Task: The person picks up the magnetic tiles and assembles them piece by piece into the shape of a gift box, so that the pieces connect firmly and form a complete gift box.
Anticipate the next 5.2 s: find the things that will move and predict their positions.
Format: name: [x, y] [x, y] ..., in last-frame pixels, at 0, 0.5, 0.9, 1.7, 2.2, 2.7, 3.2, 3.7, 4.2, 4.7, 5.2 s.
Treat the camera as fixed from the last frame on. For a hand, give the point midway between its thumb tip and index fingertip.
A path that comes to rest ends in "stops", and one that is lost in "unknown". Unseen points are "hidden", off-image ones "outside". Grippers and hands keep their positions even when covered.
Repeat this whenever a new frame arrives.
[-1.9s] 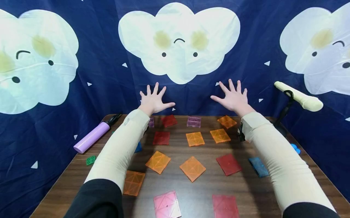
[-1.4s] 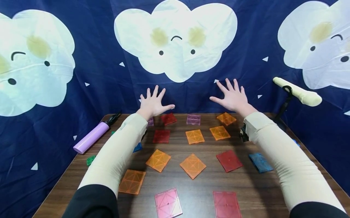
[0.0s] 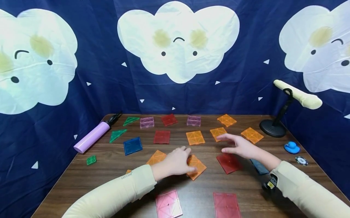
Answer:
orange square tile: [195, 167] [194, 167] [188, 164] stops
red square tile: [229, 163] [230, 162] [224, 161] [205, 163] stops
orange square tile: [195, 138] [195, 138] [195, 138] [195, 138] [195, 138] [195, 138] [201, 143] [203, 147] stops
red square tile: [162, 137] [162, 137] [162, 137] [162, 137] [162, 137] [162, 137] [162, 137] [162, 137] [164, 138] [165, 139] [181, 146]
left hand: [189, 161] [190, 169] [185, 166] [184, 164] [183, 165] [184, 165] [183, 165] [183, 165] [168, 144] [162, 142] [176, 148]
right hand: [215, 144] [223, 164] [217, 164] [198, 165] [196, 147] [188, 141] [193, 146] [196, 150] [197, 162] stops

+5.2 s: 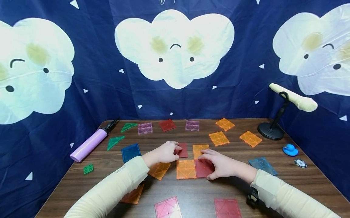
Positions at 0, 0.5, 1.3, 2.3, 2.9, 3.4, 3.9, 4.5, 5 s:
orange square tile: [219, 139] [219, 139] [219, 139] [219, 153] stops
blue square tile: [263, 167] [263, 167] [263, 167] [263, 167] [263, 167] [263, 167] [260, 171] [233, 173] [223, 170]
left hand: [175, 153] [181, 157] [188, 170] [188, 170] unknown
right hand: [198, 169] [198, 169] [210, 143] [213, 156] [215, 158] [232, 159] [248, 173] [225, 176] [216, 173]

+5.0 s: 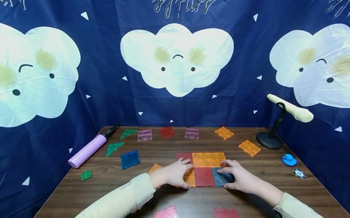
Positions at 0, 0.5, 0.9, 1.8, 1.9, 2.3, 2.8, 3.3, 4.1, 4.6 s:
orange square tile: [155, 171] [159, 176] [158, 174] [167, 177] [167, 176] [171, 176] stops
blue square tile: [130, 159] [130, 159] [130, 159] [130, 159] [130, 159] [132, 158] [144, 158] [163, 157] [169, 159] [169, 159]
left hand: [188, 178] [165, 179] [154, 183] [163, 181] [161, 177] [132, 161] [140, 160] [160, 161] [173, 177] [172, 177]
right hand: [215, 180] [210, 179] [210, 178] [211, 177] [211, 177] [211, 177] [211, 177] [211, 177] [207, 165] [191, 140]

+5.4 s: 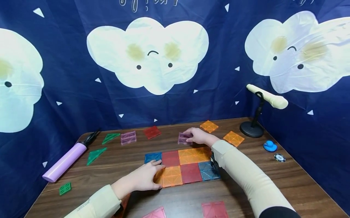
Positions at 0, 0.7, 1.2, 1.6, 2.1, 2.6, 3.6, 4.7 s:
red square tile: [152, 132] [152, 132] [152, 132] [152, 132] [152, 132] [159, 137] [169, 145] [169, 145]
left hand: [158, 177] [159, 177] [159, 177] [158, 176] [147, 138] [155, 142] [164, 152] outside
right hand: [180, 138] [180, 144] [183, 149] [195, 169] unknown

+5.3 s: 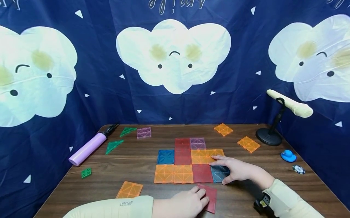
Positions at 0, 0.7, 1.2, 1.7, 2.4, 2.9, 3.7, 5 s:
blue square tile: [220, 173] [220, 173] [220, 173] [220, 173] [220, 173] [220, 173] [220, 173] [216, 167]
red square tile: [205, 199] [204, 197] [205, 195] [206, 195] [206, 195] [206, 195] [206, 195] [205, 179]
left hand: [203, 212] [200, 202] [194, 203] unknown
right hand: [211, 175] [211, 174] [211, 175] [211, 175] [211, 175] [216, 155] [226, 151] [210, 153]

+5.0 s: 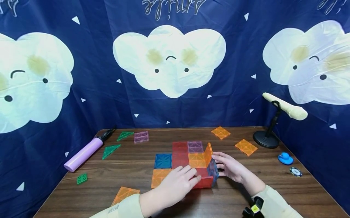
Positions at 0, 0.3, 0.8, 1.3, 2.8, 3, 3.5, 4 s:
orange square tile: [160, 177] [160, 177] [160, 177] [160, 177] [166, 173] [169, 172] [169, 171] [166, 166]
blue square tile: [163, 161] [163, 161] [163, 161] [163, 161] [167, 156] [170, 155] [170, 154] [171, 151]
red square tile: [202, 183] [203, 182] [203, 182] [202, 183] [202, 183] [202, 183] [202, 183] [195, 183]
pinkish red square tile: hidden hidden hidden [180, 184] [180, 184] [180, 184] [180, 184] [173, 179]
left hand: [193, 182] [195, 182] [194, 181] [187, 175] [160, 165] [164, 166] [166, 172] [161, 167]
right hand: [207, 156] [203, 156] [203, 154] [204, 156] [203, 155] [203, 155] [204, 145] [203, 149]

